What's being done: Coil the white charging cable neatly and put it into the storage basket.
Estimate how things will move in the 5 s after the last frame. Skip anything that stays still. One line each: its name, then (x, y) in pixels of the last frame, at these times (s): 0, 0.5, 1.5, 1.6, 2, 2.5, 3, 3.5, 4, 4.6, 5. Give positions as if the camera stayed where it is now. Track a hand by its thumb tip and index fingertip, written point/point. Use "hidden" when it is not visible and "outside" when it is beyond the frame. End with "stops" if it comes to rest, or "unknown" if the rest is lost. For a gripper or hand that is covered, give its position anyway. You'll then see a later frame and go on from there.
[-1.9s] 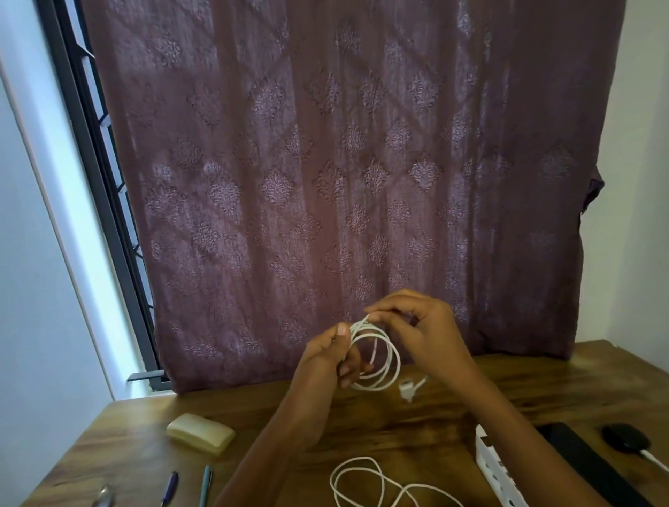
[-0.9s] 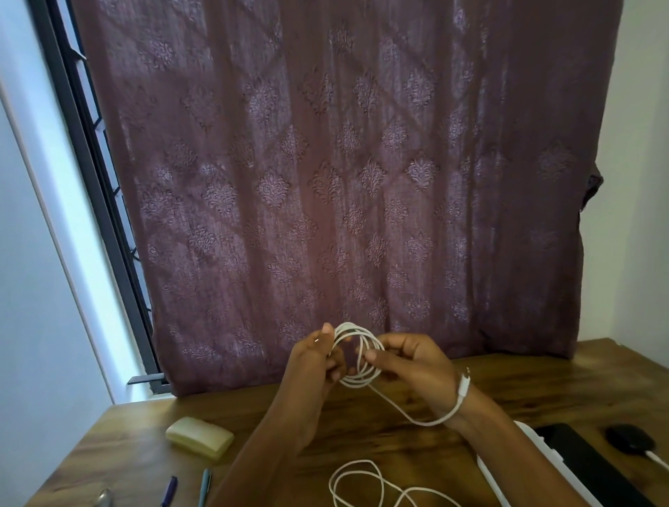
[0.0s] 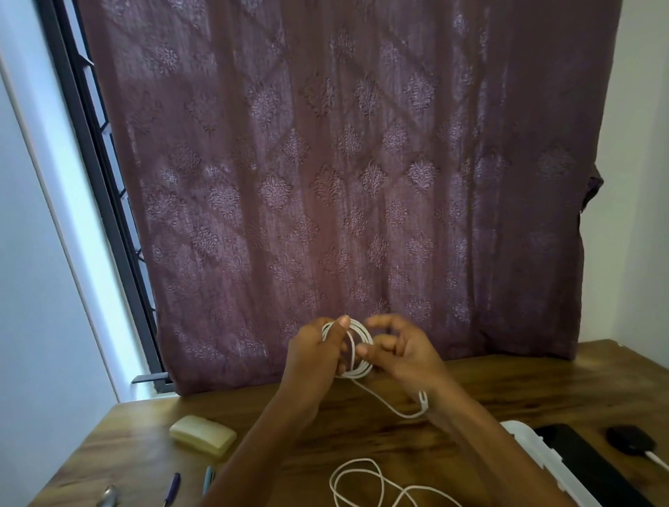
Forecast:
white charging cable: (350, 350) (346, 335) (338, 341) (337, 339) (334, 336) (349, 349) (356, 361) (353, 356) (364, 361) (358, 356) (364, 379)
left hand: (344, 313)/(350, 340) (343, 302)/(350, 331) (316, 308)/(332, 325) (315, 308)/(333, 325) (311, 313)/(336, 326) (343, 324)/(334, 283) (344, 335)/(354, 334) (335, 330)/(349, 345) (350, 342)/(364, 335) (337, 335)/(355, 343) (362, 351)/(374, 336)
right hand: (353, 348)/(360, 333) (344, 351)/(340, 354) (365, 316)/(361, 318) (362, 320)/(356, 324) (341, 343)/(342, 326) (358, 333)/(350, 326) (359, 333)/(369, 320) (356, 346)/(356, 339) (366, 341)/(380, 355) (379, 330)/(374, 338) (371, 343)/(362, 348)

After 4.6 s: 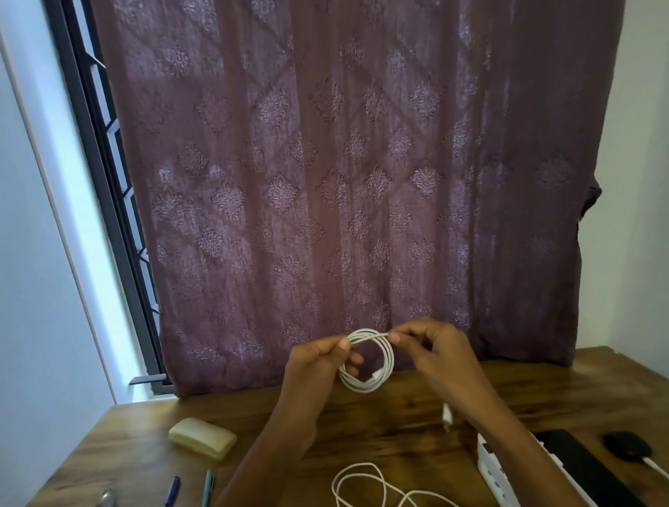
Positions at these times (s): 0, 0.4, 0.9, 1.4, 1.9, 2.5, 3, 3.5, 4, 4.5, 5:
white charging cable: (367, 361) (374, 384) (372, 362) (362, 362) (367, 375) (358, 365) (357, 358) (355, 355) (332, 361) (356, 365) (374, 382)
left hand: (346, 339)/(364, 348) (371, 355)/(384, 341) (354, 340)/(366, 332) (342, 341)/(348, 328) (354, 356)/(367, 343) (341, 341)/(350, 336) (339, 342)/(347, 333) (343, 338)/(348, 328) (316, 345)/(321, 335) (339, 357)/(342, 323) (364, 359)/(383, 353)
right hand: (388, 335)/(383, 343) (380, 347)/(372, 353) (392, 348)/(384, 341) (370, 357)/(362, 358) (373, 361)/(374, 343) (369, 351)/(381, 350) (375, 345)/(367, 338) (363, 356)/(362, 358) (384, 334)/(396, 351) (378, 350)/(368, 350) (387, 348)/(377, 338)

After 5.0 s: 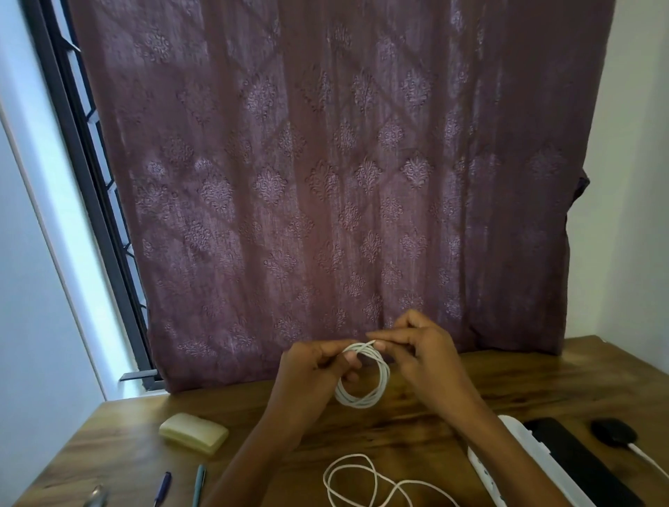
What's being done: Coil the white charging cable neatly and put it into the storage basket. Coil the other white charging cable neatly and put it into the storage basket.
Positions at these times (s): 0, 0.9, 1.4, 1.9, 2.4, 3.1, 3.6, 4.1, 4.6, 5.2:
white charging cable: (362, 375) (373, 378) (412, 388) (531, 459) (536, 493) outside outside stops
white charging cable: (366, 482) (366, 482) (366, 482) (366, 482) (366, 482) (366, 482) (366, 482) (366, 482) (366, 482) (377, 497)
left hand: (352, 353)/(370, 346) (361, 353)/(374, 343) (400, 362)/(406, 356) (486, 440)/(491, 437) (521, 493)/(513, 460) (521, 495)/(506, 462) (520, 500)/(508, 464) (479, 504)/(471, 470) outside outside
right hand: (375, 342)/(366, 331) (388, 361)/(376, 364) (430, 378)/(413, 380) (560, 461)/(554, 463) (551, 477)/(549, 469) outside outside/(550, 504) outside/(554, 488) outside outside

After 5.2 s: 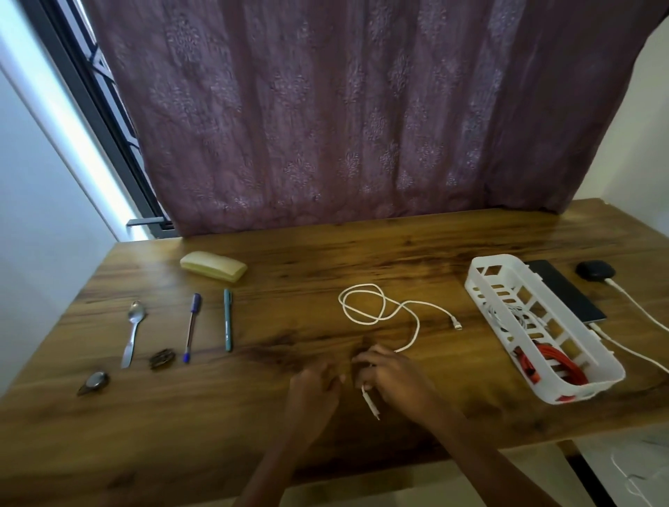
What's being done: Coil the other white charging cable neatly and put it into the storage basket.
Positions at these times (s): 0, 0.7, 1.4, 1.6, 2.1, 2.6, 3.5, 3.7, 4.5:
white charging cable: (385, 312) (370, 305) (411, 210) (428, 181) (446, 152) (451, 199) (414, 159) (420, 166) (444, 157)
left hand: (343, 374)/(342, 360) (372, 215)/(394, 220) (399, 46)/(405, 57) (402, 83)/(404, 86) (458, 134)/(487, 137) (472, 95)/(505, 101) (448, 114)/(459, 111) (446, 143)/(456, 148) (476, 98)/(487, 129)
right hand: (369, 392)/(353, 390) (387, 231)/(376, 222) (418, 156)/(408, 140) (443, 154)/(430, 154) (502, 99)/(487, 90) (487, 110)/(462, 122) (460, 184)/(447, 179) (482, 169)/(468, 168) (491, 131)/(492, 121)

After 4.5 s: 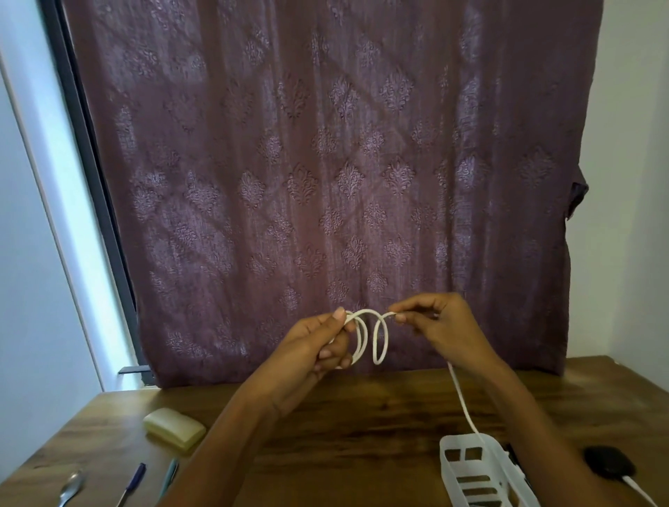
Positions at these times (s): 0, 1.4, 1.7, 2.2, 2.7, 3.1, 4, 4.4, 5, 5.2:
white charging cable: (368, 335) (332, 292) (316, 304) (318, 325) (361, 342) (368, 344) (306, 314) (344, 346) (364, 342) (354, 340)
left hand: (344, 306)/(356, 332) (303, 276)/(322, 279) (295, 276)/(312, 269) (319, 316)/(329, 314) (360, 336)/(375, 332) (345, 320)/(376, 332) (312, 311)/(318, 316) (340, 335)/(348, 351) (340, 309)/(363, 337) (332, 310)/(346, 346)
right hand: (394, 318)/(385, 314) (395, 343)/(378, 342) (370, 375)/(354, 369) (363, 360)/(355, 356) (359, 305)/(350, 299) (366, 304)/(359, 305) (329, 393)/(314, 375) (346, 350)/(350, 343) (356, 330)/(352, 320) (366, 313)/(340, 325)

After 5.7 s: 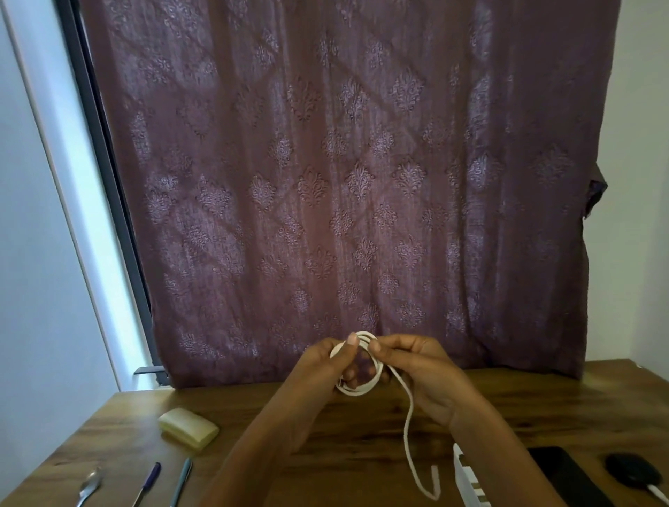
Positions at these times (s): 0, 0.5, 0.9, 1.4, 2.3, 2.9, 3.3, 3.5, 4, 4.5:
white charging cable: (359, 364) (363, 371) (375, 378) (367, 367) (358, 354) (357, 338) (354, 345) (352, 356) (379, 358) (392, 349)
left hand: (354, 331)/(368, 357) (352, 343)/(362, 365) (371, 355)/(383, 371) (361, 345)/(376, 359) (359, 342)/(370, 345) (335, 325)/(352, 333) (330, 337)/(345, 338) (334, 349)/(351, 350) (366, 346)/(383, 349) (378, 336)/(391, 338)
right hand: (370, 352)/(361, 353) (360, 356)/(362, 357) (379, 361)/(374, 362) (378, 346)/(379, 338) (376, 335)/(385, 359) (407, 327)/(401, 334) (423, 325)/(400, 331) (428, 346)/(415, 339) (417, 345)/(423, 317) (404, 342)/(392, 343)

